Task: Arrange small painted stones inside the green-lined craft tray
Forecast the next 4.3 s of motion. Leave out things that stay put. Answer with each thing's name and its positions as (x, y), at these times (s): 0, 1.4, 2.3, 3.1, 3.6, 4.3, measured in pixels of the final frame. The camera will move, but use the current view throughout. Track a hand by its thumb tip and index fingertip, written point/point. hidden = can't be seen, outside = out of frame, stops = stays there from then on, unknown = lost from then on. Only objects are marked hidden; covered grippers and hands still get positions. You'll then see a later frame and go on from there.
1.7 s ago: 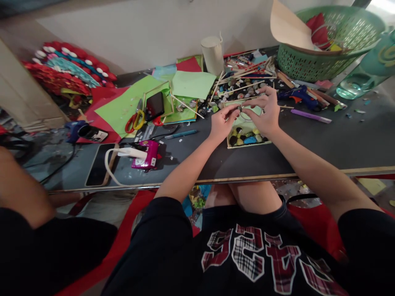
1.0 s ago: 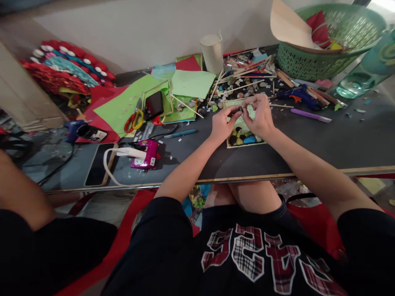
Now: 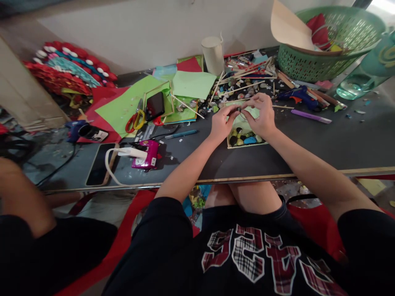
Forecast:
left hand: (239, 112)/(241, 107) (238, 112)/(241, 111) (239, 112)/(238, 114) stops
right hand: (241, 113)/(243, 107) (248, 109)/(250, 94) (269, 90)/(269, 87) (262, 91)/(266, 85) (261, 97)/(262, 85) (263, 95)/(266, 90)

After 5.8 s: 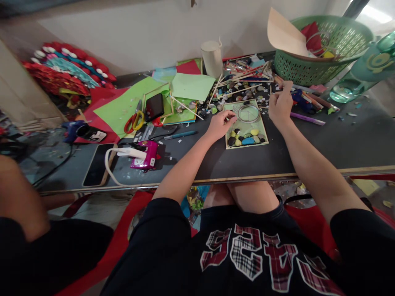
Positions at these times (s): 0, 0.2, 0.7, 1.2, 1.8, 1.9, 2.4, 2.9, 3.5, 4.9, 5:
right hand: (272, 95)/(274, 89) (272, 93)/(274, 86) (264, 94)/(265, 89) (256, 98)/(258, 89) (253, 102)/(263, 83) (254, 102)/(263, 84) (256, 97)/(260, 90) (258, 96)/(262, 89) (242, 108)/(241, 110) (238, 115)/(239, 117) (238, 115)/(239, 116)

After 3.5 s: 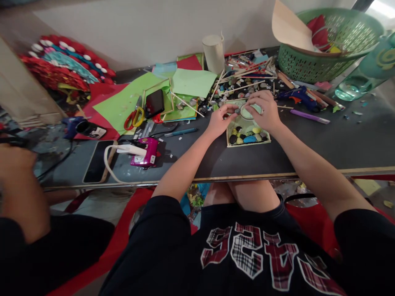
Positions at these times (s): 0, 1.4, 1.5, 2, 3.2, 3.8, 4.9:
right hand: (245, 106)/(244, 107) (240, 112)/(240, 114) (240, 112)/(240, 114) (239, 111)/(241, 113) (240, 117)/(240, 117) (238, 112)/(240, 115) (239, 112)/(241, 109)

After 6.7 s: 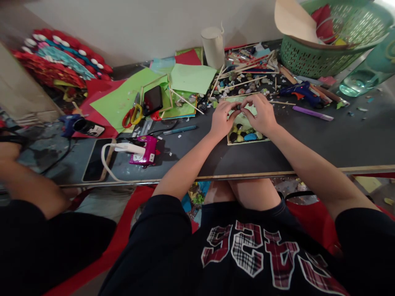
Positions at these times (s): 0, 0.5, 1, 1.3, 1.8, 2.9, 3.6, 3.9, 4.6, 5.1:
left hand: (241, 110)/(241, 105) (241, 109)/(241, 106) (241, 110)/(241, 106) (242, 110)/(241, 107) (242, 110)/(241, 106) (236, 119)/(234, 122) (238, 118)/(236, 121) (239, 120)/(237, 121) (239, 115)/(239, 118) (238, 124)/(239, 123)
right hand: (240, 109)/(242, 107) (240, 108)/(242, 107) (239, 109)/(241, 108) (240, 110)/(240, 108) (241, 110)/(240, 105) (260, 92)/(264, 82) (254, 98)/(259, 84) (254, 99)/(260, 85) (249, 103)/(246, 104) (263, 93)/(261, 104)

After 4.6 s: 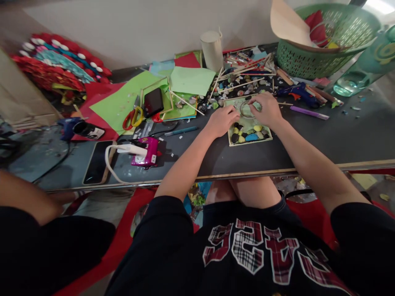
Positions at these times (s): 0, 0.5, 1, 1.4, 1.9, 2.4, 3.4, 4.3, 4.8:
clear tape ring: (250, 109) (250, 109) (250, 109) (250, 109) (250, 106) (250, 98) (251, 100) (243, 115) (243, 115)
left hand: (239, 116)/(238, 119) (237, 124)/(239, 124) (236, 120)/(238, 121) (239, 117)/(240, 108) (239, 116)/(243, 101) (242, 116)/(243, 108) (242, 116)/(241, 116) (235, 107)/(237, 97) (218, 98)/(209, 76)
right hand: (248, 104)/(245, 105) (261, 94)/(259, 105) (247, 118)/(250, 117) (245, 114)/(243, 114) (244, 115)/(249, 119) (246, 108)/(244, 113) (250, 108)/(249, 114) (243, 105)/(244, 108) (247, 104)/(246, 105)

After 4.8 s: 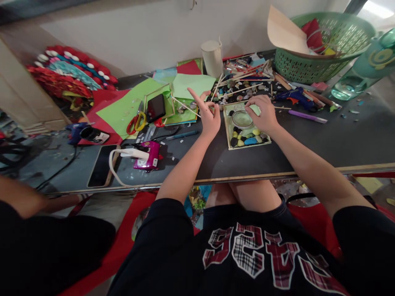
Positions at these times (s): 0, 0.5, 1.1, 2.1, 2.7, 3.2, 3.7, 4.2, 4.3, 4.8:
left hand: (218, 103)/(209, 82) (207, 101)/(205, 94) (224, 114)/(230, 123) (227, 116)/(235, 119) (240, 118)/(241, 112) (238, 115)/(238, 112) (240, 115)/(240, 112) (238, 114)/(237, 111) stops
right hand: (246, 108)/(245, 109) (248, 106)/(251, 96) (237, 97)/(235, 97) (228, 98)/(224, 88) (237, 116)/(242, 106) (239, 113)/(242, 104) (240, 115)/(239, 103) stops

